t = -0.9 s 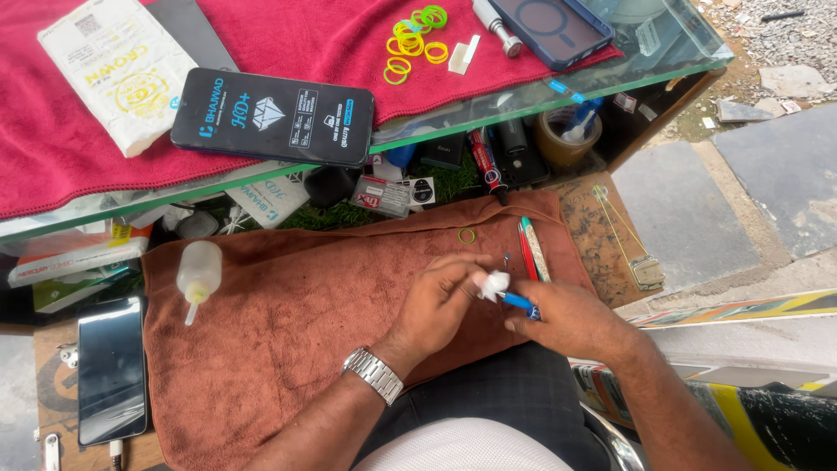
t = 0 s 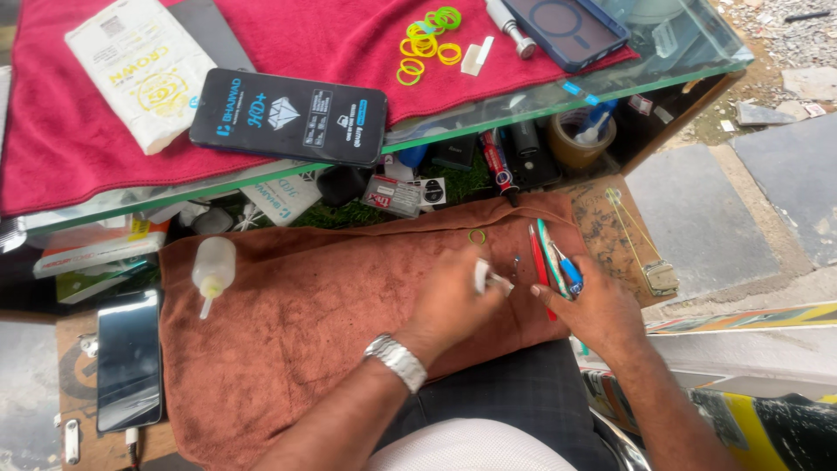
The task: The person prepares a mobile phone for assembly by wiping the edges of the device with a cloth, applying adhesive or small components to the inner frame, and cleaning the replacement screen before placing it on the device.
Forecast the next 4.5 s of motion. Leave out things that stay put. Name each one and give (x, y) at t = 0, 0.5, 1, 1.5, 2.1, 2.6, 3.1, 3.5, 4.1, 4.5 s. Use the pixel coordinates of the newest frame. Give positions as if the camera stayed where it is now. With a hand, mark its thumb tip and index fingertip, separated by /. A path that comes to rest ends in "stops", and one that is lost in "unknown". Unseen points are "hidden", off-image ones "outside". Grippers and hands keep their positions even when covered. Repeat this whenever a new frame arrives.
blue screwdriver: (568, 268) (548, 273) (515, 2) outside stops
small white wiping cloth: (488, 276) (492, 288) (396, 7) (278, 310) (398, 184) hidden hidden hidden hidden hidden
green toothbrush: (551, 256) (554, 297) (515, 67) (454, 36) stops
red tweezers: (540, 266) (535, 263) (491, 29) hidden hidden outside stops
small translucent squeeze bottle: (213, 270) (213, 270) (213, 270) (213, 270) (213, 270) (212, 280) (557, 164) (561, 149) (568, 127) (568, 127)
phone with black HD+ screen protector: (289, 116) (289, 116) (289, 116) (289, 116) (289, 116) (289, 116) (289, 116) (289, 116) (289, 116) (271, 121)
left hand: (495, 286)/(479, 275) (495, 291)/(494, 278) (435, 25)/outside (288, 319)/(283, 296) (150, 353)/(112, 339) (153, 357)/(88, 351) (185, 351)/(121, 356) (175, 356)/(100, 346) (173, 354)/(97, 347) (192, 351)/(122, 325)
right hand: (537, 291)/(570, 271) (542, 302)/(556, 279) (503, 51)/(519, 61) (456, 195)/(453, 166) (400, 226)/(393, 200) (209, 310)/(174, 272) (541, 154)/(551, 122) (584, 108)/(596, 102) (399, 202)/(420, 173) (312, 184)/(290, 49)

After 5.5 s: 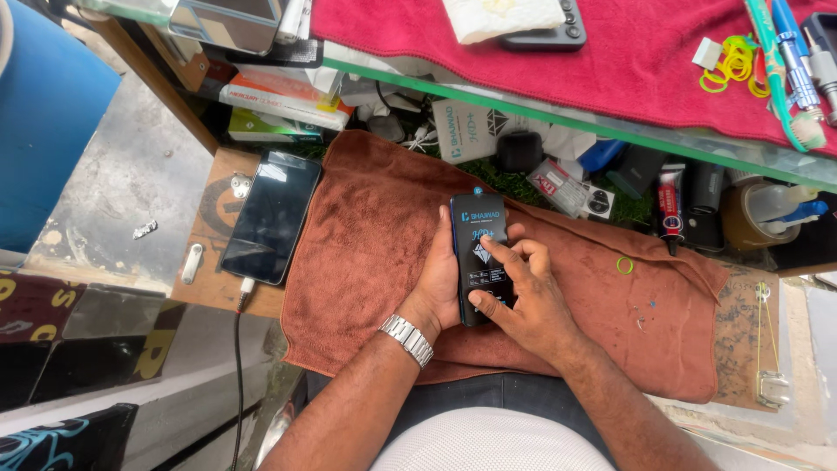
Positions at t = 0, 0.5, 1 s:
phone with black HD+ screen protector: (483, 258) (488, 262) (535, 265)
left hand: (437, 206)/(505, 216) (442, 210)/(506, 226) (516, 219)/(510, 196)

